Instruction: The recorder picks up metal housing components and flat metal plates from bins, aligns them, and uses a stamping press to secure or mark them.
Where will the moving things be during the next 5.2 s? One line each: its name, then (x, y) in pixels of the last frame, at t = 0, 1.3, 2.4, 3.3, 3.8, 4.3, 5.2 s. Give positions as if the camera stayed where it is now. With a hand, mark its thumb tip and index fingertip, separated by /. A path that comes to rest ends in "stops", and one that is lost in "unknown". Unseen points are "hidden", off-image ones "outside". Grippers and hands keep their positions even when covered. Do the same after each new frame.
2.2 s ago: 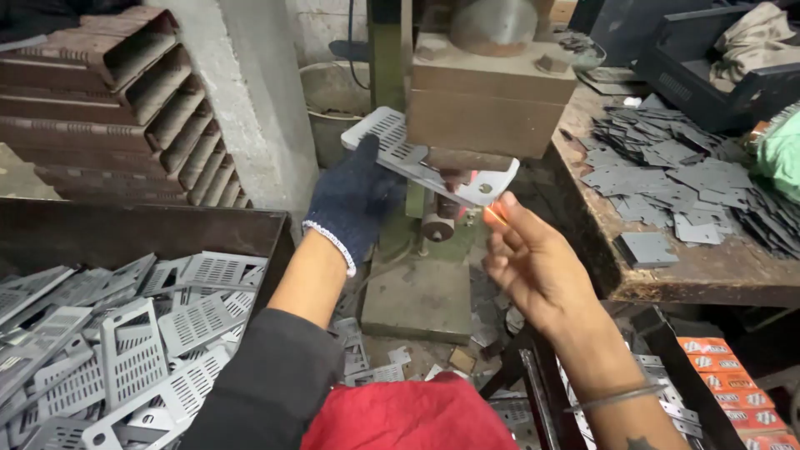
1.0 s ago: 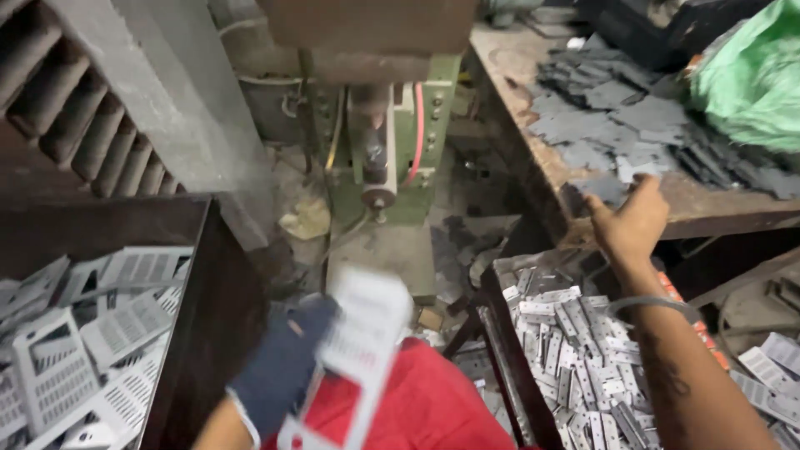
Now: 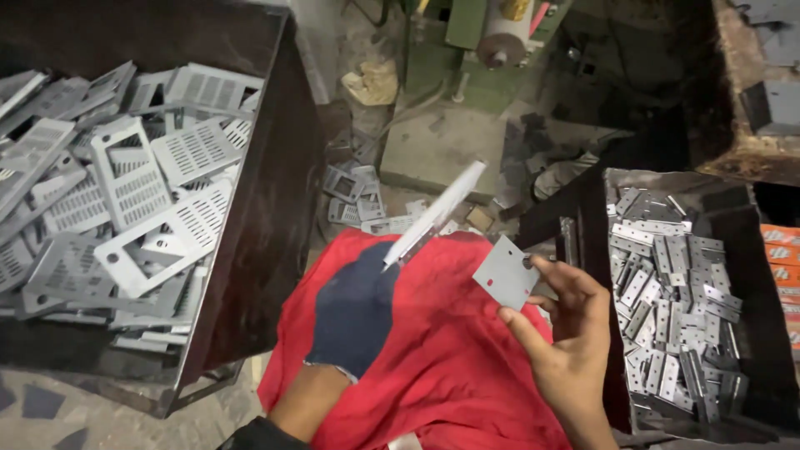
slotted grey metal housing: (435, 215) (461, 236) (461, 240) (550, 198) outside outside outside
small flat metal plate: (506, 273) (451, 259) (450, 263) (529, 228) outside outside outside
left hand: (392, 270)/(393, 248) (416, 262)/(425, 251) (415, 263)/(425, 253) (468, 219)/(474, 204) outside outside outside
right hand: (508, 311)/(559, 268) (484, 255)/(486, 242) (484, 257)/(489, 246) (586, 226)/(592, 201) outside outside outside

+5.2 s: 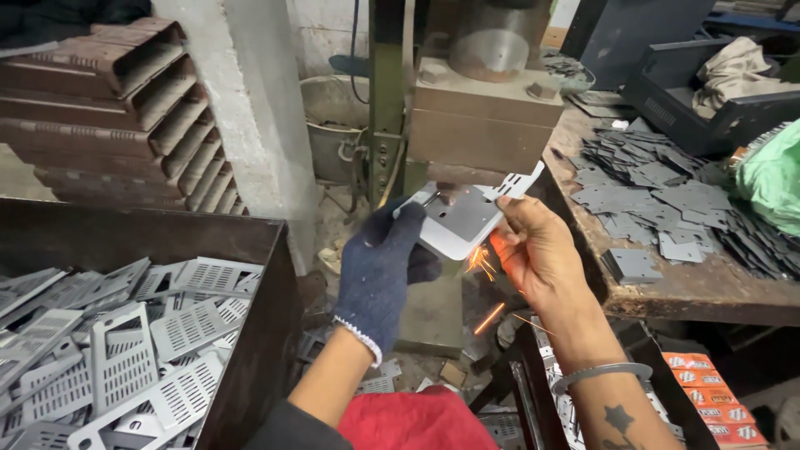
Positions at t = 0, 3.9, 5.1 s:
slotted grey metal housing: (156, 406) (361, 386) (428, 424)
left hand: (412, 210)/(419, 206) (337, 399)/(336, 365) (413, 446)/(419, 417)
right hand: (505, 202)/(514, 204) (636, 434)/(646, 433) outside

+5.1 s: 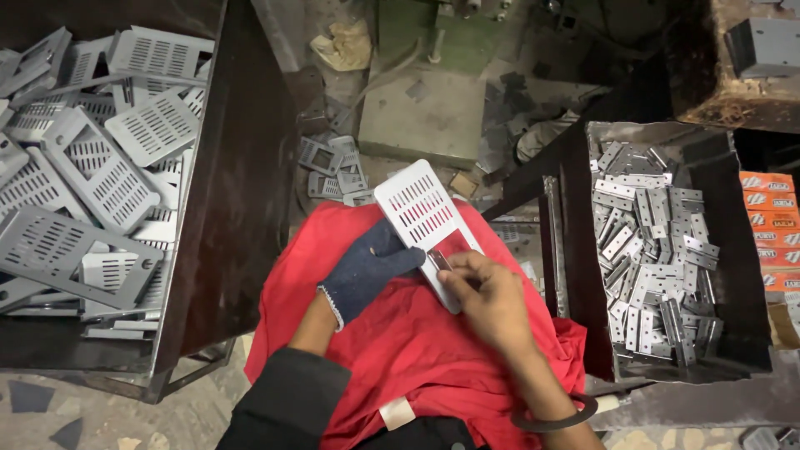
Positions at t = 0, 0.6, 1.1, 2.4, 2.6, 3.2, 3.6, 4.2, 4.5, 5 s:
slotted grey metal housing: (431, 234) (399, 203) (399, 202) (392, 189) (386, 142) outside outside outside outside outside
small metal hinge: (440, 261) (415, 227) (418, 227) (417, 219) (419, 178) outside outside outside hidden hidden
left hand: (414, 254)/(421, 227) (382, 224)/(382, 193) (382, 228)/(382, 205) (373, 217)/(383, 197) (364, 182)/(366, 157) outside outside outside outside outside
right hand: (443, 276)/(445, 267) (462, 259)/(467, 245) (457, 255)/(453, 247) (464, 249)/(458, 238) (483, 220)/(471, 202) outside outside outside outside outside

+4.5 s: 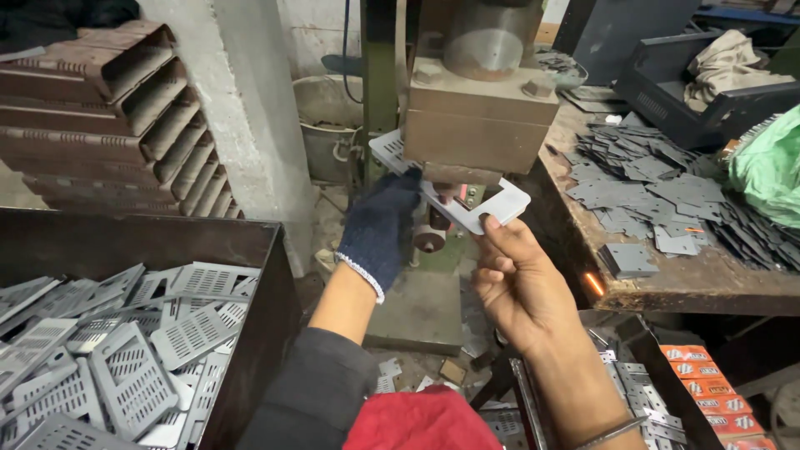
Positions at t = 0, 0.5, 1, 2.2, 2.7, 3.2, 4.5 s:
slotted grey metal housing: (450, 185) (456, 189) (457, 202) (335, 191) (363, 272) (411, 407) (412, 401)
small flat metal plate: (630, 257) (630, 257) (630, 257) (630, 257) (639, 248) (512, 307) (404, 425)
left hand: (422, 205)/(438, 187) (410, 179)/(424, 174) (406, 172)/(424, 177) (388, 401)/(403, 397) unknown
right hand: (494, 224)/(498, 221) (501, 230)/(508, 235) (505, 244)/(509, 248) (606, 259)/(619, 262) (622, 255)/(667, 243) (514, 338)/(536, 294) (434, 409)/(429, 398)

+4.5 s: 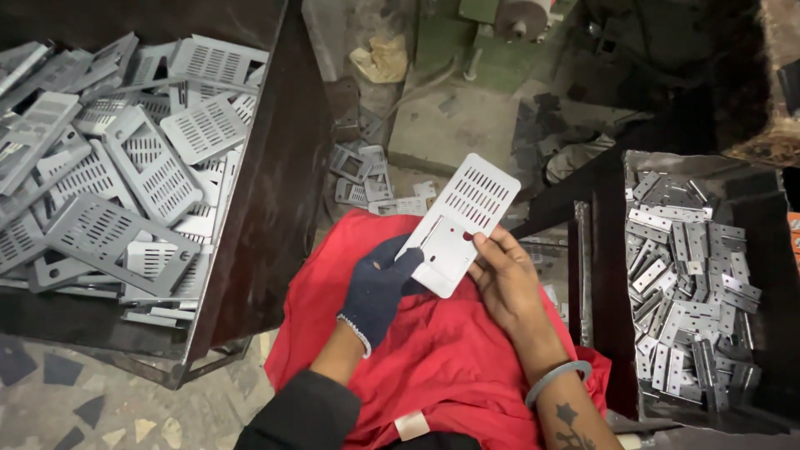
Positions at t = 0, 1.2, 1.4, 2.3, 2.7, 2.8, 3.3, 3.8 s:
slotted grey metal housing: (458, 225) (458, 225) (458, 226) (481, 218) (699, 4) outside outside outside
small flat metal plate: (448, 247) (448, 247) (448, 248) (470, 240) (669, 57) outside outside outside
left hand: (416, 253)/(423, 237) (417, 251)/(423, 240) (417, 252)/(423, 240) (436, 233)/(423, 200) (593, 49)/outside outside outside outside
right hand: (481, 236)/(476, 225) (482, 237)/(477, 228) (482, 238)/(477, 229) (510, 226)/(507, 220) (761, 21)/outside outside outside outside

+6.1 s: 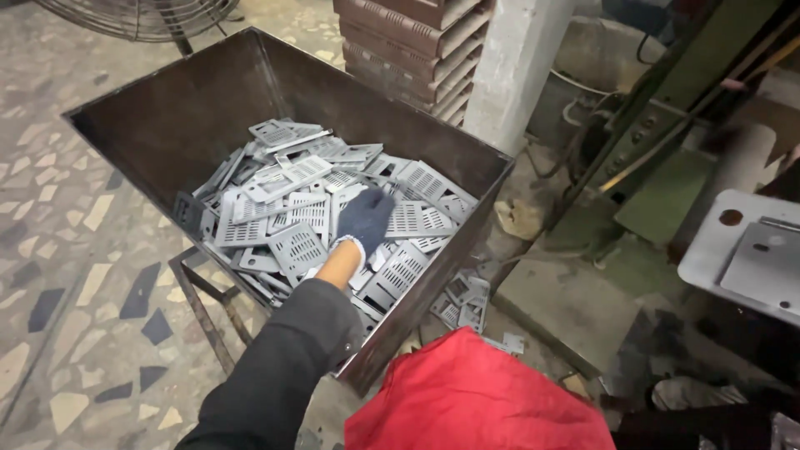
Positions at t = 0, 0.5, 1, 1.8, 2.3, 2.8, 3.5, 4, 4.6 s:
slotted grey metal housing: (346, 206) (354, 210) (472, 201) (605, 397) (519, 301) (560, 392) (574, 405) (573, 405) (567, 380)
small metal hinge: hidden hidden hidden hidden hidden hidden (576, 441) (573, 444) (575, 413)
left hand: (393, 200)/(386, 198) (383, 244)/(366, 231) (431, 206)/(432, 183) (576, 391)/(586, 381) (505, 314)/(506, 301) (536, 390)/(547, 374) (550, 423)/(561, 409) (549, 419)/(555, 413) (537, 390)/(545, 374)

